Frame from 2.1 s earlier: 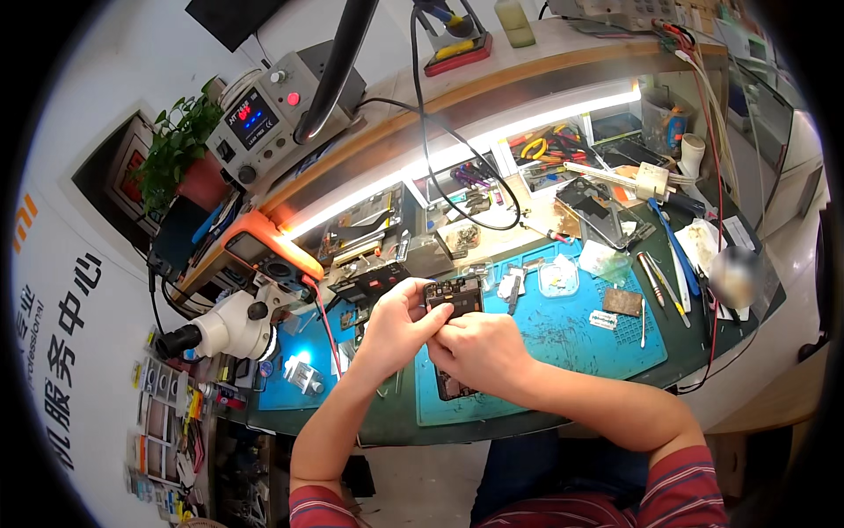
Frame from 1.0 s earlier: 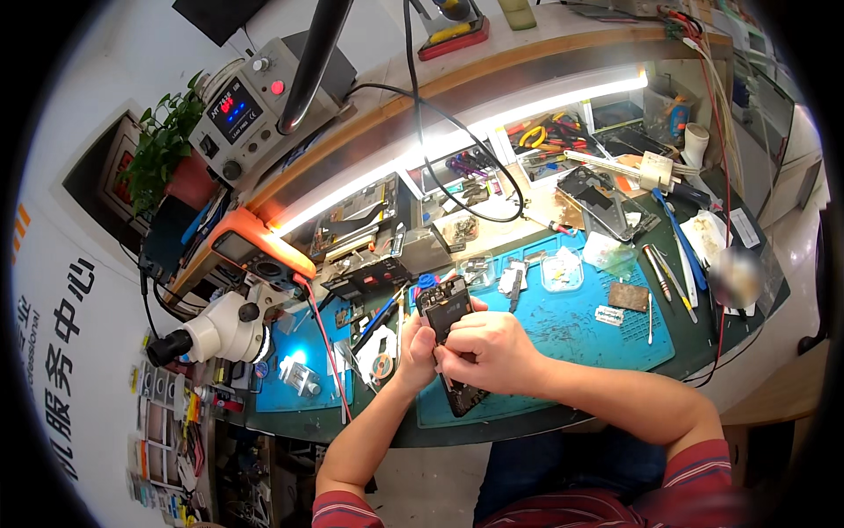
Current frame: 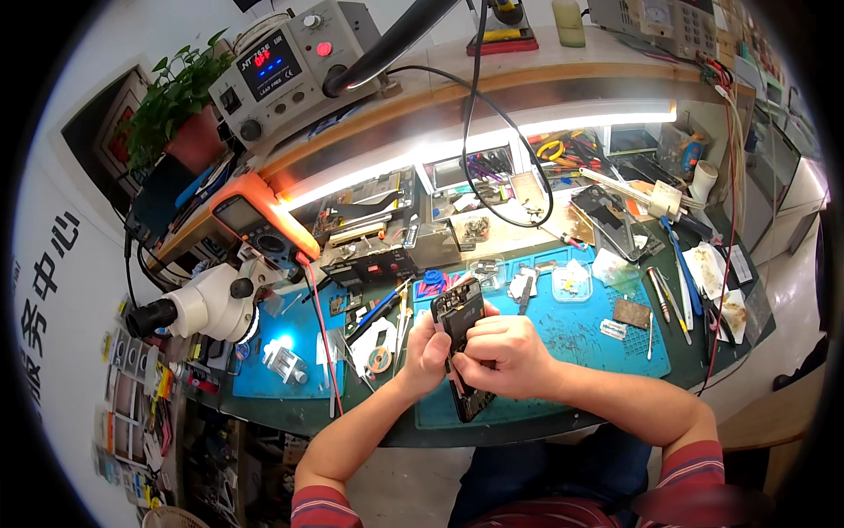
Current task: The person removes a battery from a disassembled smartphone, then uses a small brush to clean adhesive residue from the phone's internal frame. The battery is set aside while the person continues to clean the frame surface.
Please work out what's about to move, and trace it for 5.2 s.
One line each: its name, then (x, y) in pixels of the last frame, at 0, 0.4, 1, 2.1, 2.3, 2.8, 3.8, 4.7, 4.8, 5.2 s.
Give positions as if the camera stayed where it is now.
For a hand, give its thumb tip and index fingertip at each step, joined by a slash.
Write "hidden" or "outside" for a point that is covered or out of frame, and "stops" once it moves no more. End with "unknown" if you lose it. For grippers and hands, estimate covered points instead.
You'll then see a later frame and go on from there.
disassembled smartphone: (462, 337) (455, 355) (460, 324) (443, 301) (490, 302) (456, 289) (428, 318) (454, 319) stops
black phone battery with orange tab: (463, 331) (456, 350) (459, 310) (429, 305) (494, 323) (470, 297) (436, 351) (473, 346) (473, 342) (476, 337)
left hand: (443, 330)/(482, 310) (414, 323)/(480, 311) (424, 303)/(452, 299) (363, 319)/(378, 267) (426, 312)/(447, 292) (426, 298)/(429, 273) (386, 312)/(401, 264) (428, 325)/(463, 269) (424, 324)/(460, 270) (418, 315)/(461, 267)
right hand: (459, 359)/(486, 366) (476, 357)/(504, 360) (485, 291)/(487, 282) (483, 299)/(474, 285) (500, 279)/(491, 255) (480, 307)/(499, 277) (461, 369)/(464, 354) (454, 361)/(464, 345) (453, 359)/(464, 343) (454, 347)/(465, 335)

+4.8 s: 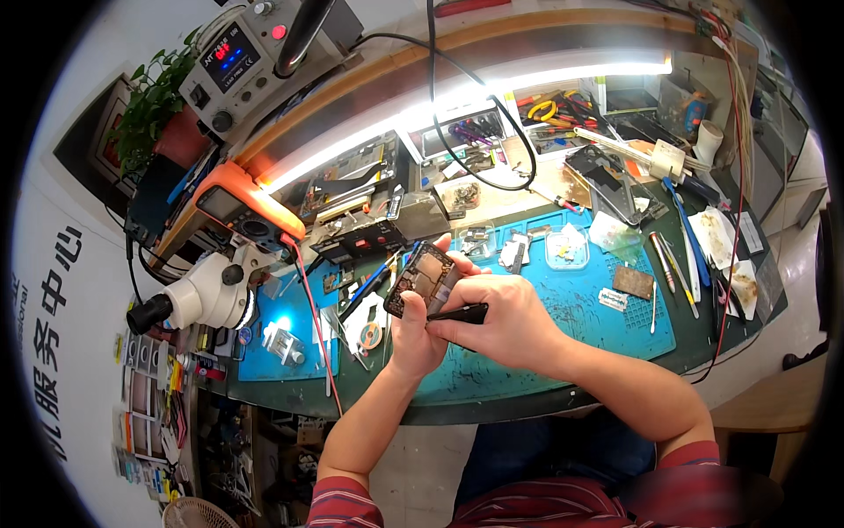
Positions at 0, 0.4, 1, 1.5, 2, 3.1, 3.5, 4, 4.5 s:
disassembled smartphone: (434, 289) (440, 289) (428, 290) (442, 300) (443, 302) (439, 261) (437, 259) (438, 261) (433, 270)
black phone battery with orange tab: (462, 314) (465, 308) (434, 332) (451, 343) (448, 344) (464, 294) (457, 294) (458, 294) (458, 315)
left hand: (402, 297)/(446, 239) (397, 288)/(447, 235) (397, 273)/(433, 232) (428, 294)/(448, 239) (422, 292)/(447, 244) (424, 268)/(475, 269) (420, 271)/(468, 274) (419, 276)/(466, 276) (420, 299)/(464, 273)
right hand: (441, 332)/(452, 315) (441, 320)/(453, 306) (445, 347)/(441, 323) (470, 286)/(472, 273) (472, 289)/(472, 280) (448, 327)/(447, 293) (441, 337)/(446, 286) (444, 337)/(450, 298) (455, 308)/(460, 289)

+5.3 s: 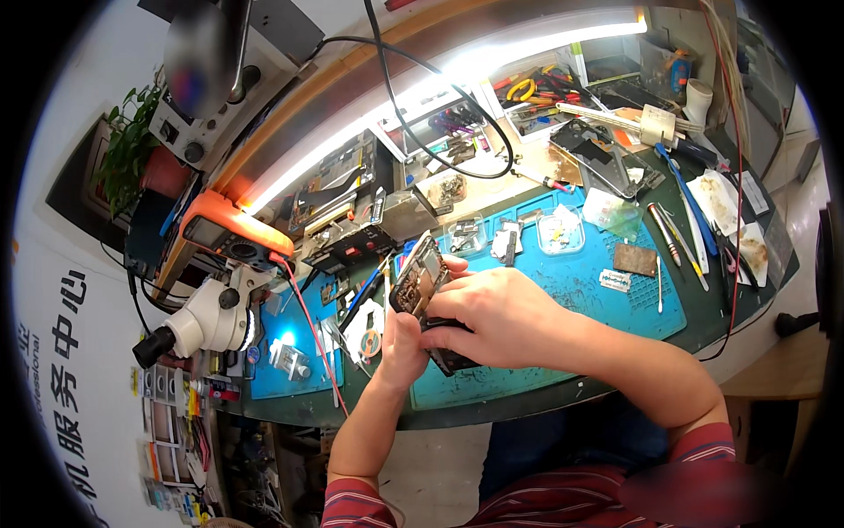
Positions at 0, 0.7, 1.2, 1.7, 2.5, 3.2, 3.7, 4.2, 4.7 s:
disassembled smartphone: (422, 288) (411, 297) (409, 298) (407, 299) (422, 272) (447, 276) (461, 301) (464, 301) (456, 280)
black phone battery with orange tab: (451, 343) (442, 331) (442, 330) (441, 330) (465, 312) (461, 315) (484, 335) (487, 335) (471, 324)
small white plastic bottle: hidden hidden hidden hidden (492, 147) (564, 188) (425, 300) (426, 302) (550, 216)
left hand: (393, 318)/(450, 261) (378, 325)/(434, 270) (377, 332)/(430, 269) (379, 333)/(429, 272) (407, 276)/(445, 255) (410, 258)/(470, 256) (438, 265)/(500, 284) (446, 268)/(504, 278) (416, 263)/(485, 255)
right hand: (430, 343)/(445, 325) (423, 334)/(435, 327) (425, 334)/(439, 328) (425, 334)/(446, 330) (464, 265)/(470, 262) (558, 198)/(557, 164) (493, 281)/(446, 266) (493, 284)/(442, 272) (560, 217)/(553, 173)

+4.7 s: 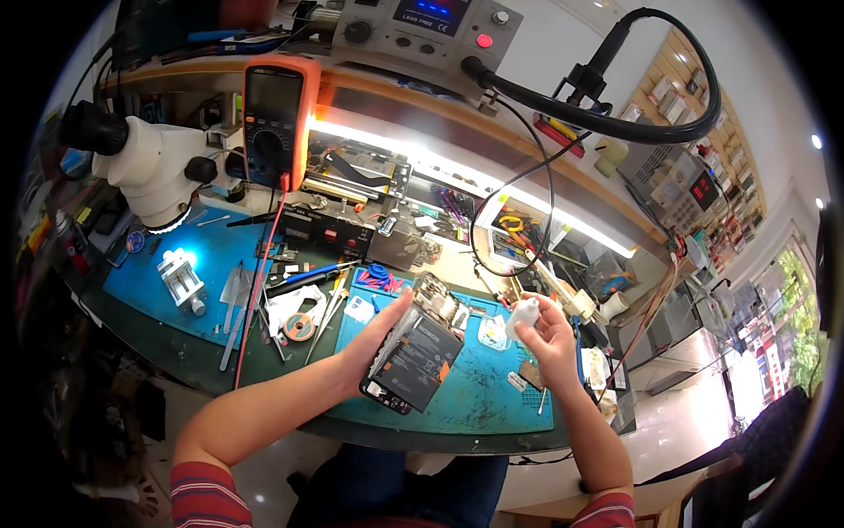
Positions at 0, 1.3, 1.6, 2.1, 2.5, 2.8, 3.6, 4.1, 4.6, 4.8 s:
black phone battery with orange tab: (415, 360) (425, 367) (420, 369) (412, 387) (412, 389) (415, 388) (418, 390) (419, 390) (423, 389) (425, 393)
small white plastic bottle: (524, 319) (474, 262) stops
left hand: (407, 289)/(453, 316) (422, 313)/(445, 308) (410, 310)/(433, 312) (406, 313)/(437, 318) (406, 313)/(432, 317) (411, 314)/(431, 315) (403, 316)/(426, 314) (405, 316)/(426, 313) (410, 323)/(432, 313) (423, 324)/(439, 316)
right hand: (518, 323)/(524, 295) (434, 330)/(441, 309) (416, 334)/(424, 338) (403, 354)/(417, 363) (401, 351)/(418, 363) (410, 353)/(418, 363) (411, 353)/(428, 368) (416, 353)/(422, 367) (413, 365)/(431, 369) (411, 367)/(430, 369)

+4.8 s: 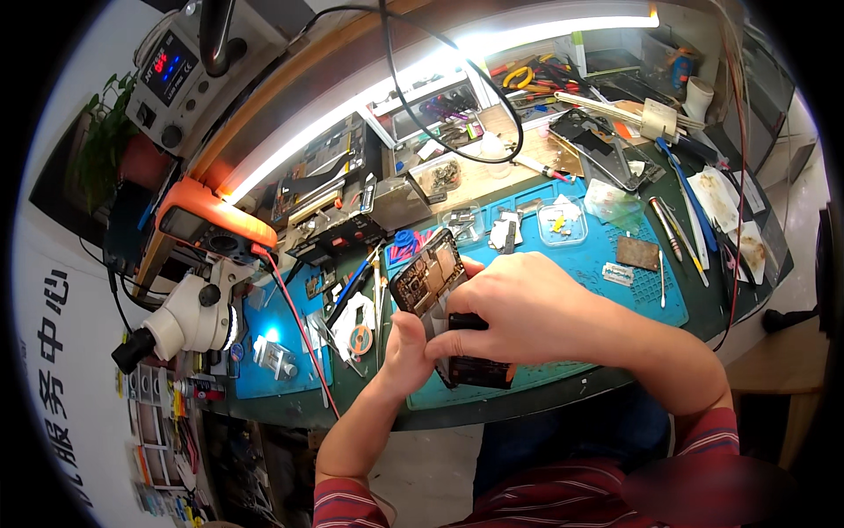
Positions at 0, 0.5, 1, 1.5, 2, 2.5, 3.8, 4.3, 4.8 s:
disassembled smartphone: (433, 290) (423, 291) (424, 297) (423, 300) (441, 280) (434, 272) (418, 294) (411, 298) (404, 300)
black phone battery with orange tab: (479, 362) (476, 365) (480, 362) (483, 361) (481, 351) (482, 342) (479, 355) stops
left hand: (387, 318)/(461, 260) (390, 314)/(452, 261) (388, 317)/(449, 268) (388, 317)/(449, 268) (412, 308)/(466, 285) (409, 299)/(460, 276) (386, 312)/(443, 269) (377, 314)/(435, 269) (372, 310)/(433, 268)
right hand: (442, 344)/(481, 327) (433, 330)/(464, 331) (443, 327)/(481, 328) (447, 328)/(478, 331) (442, 321)/(477, 308) (444, 316)/(479, 300) (438, 319)/(479, 324) (440, 317)/(476, 323) (442, 312)/(461, 317)

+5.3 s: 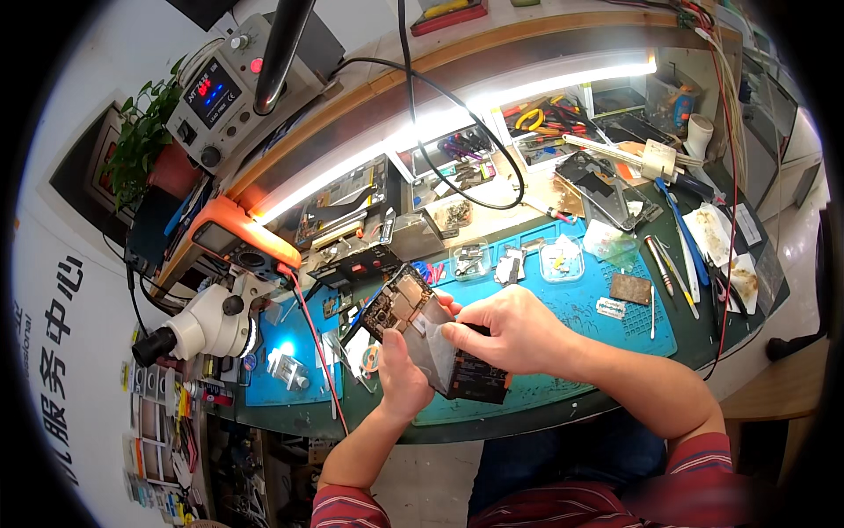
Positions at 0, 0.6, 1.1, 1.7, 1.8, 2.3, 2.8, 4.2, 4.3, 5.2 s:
disassembled smartphone: (414, 323) (412, 323) (457, 291) (465, 303) (463, 300) (397, 292) (395, 294) (415, 304) (414, 303) (434, 305)
black phone battery with orange tab: (479, 370) (480, 370) (481, 362) (491, 354) (488, 351) (449, 304) (447, 308) (450, 305) (450, 305) (471, 350)
left hand: (379, 328)/(438, 296) (374, 325)/(432, 294) (438, 327)/(446, 289) (453, 323)/(476, 298) (445, 318)/(470, 295) (397, 308)/(415, 278) (402, 314)/(417, 280) (417, 311)/(434, 289) (418, 312)/(434, 289) (447, 340)/(427, 281)
right hand: (448, 333)/(463, 339) (447, 328)/(462, 333) (449, 329)/(474, 328) (472, 358)/(476, 333) (473, 356)/(471, 335) (431, 354)/(426, 319) (438, 353)/(444, 338) (453, 346)/(458, 331) (452, 347)/(459, 331) (453, 339)/(451, 315)

